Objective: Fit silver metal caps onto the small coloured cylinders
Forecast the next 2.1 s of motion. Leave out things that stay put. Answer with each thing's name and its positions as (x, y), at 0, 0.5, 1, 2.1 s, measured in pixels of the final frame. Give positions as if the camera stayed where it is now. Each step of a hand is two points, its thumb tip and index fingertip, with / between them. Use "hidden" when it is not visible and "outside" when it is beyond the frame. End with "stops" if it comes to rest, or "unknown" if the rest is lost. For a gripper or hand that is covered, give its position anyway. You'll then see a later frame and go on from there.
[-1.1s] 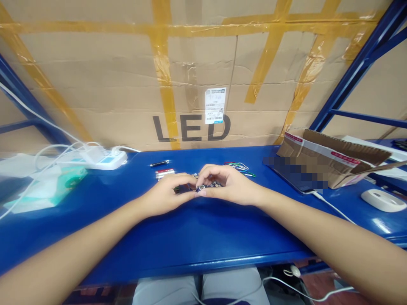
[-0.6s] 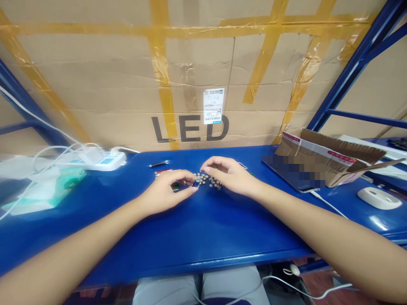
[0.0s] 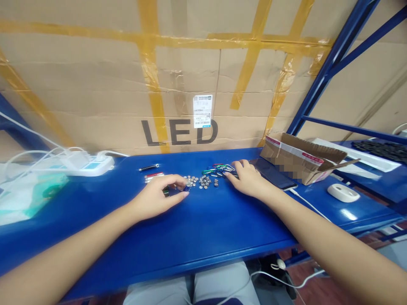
right hand: (227, 172)/(231, 167) (230, 165)/(236, 161) (227, 168)/(233, 165) (249, 167)/(254, 158)

